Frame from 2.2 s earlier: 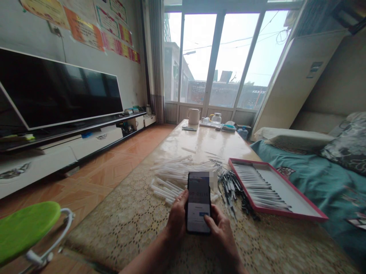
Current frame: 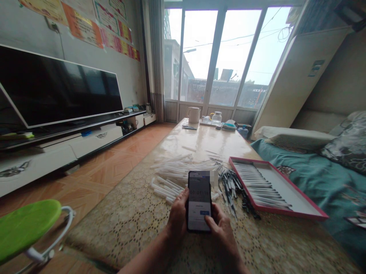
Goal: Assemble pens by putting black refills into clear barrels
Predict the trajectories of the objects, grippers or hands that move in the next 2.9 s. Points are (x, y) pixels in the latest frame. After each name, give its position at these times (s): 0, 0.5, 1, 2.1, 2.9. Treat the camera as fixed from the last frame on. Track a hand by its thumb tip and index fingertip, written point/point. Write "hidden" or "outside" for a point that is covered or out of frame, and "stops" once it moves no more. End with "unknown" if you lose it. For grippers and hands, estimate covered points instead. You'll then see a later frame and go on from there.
right hand: (204, 214)/(202, 206) (203, 215)/(203, 206) (210, 205)/(204, 207) (205, 214)/(202, 207) (204, 214)/(202, 207)

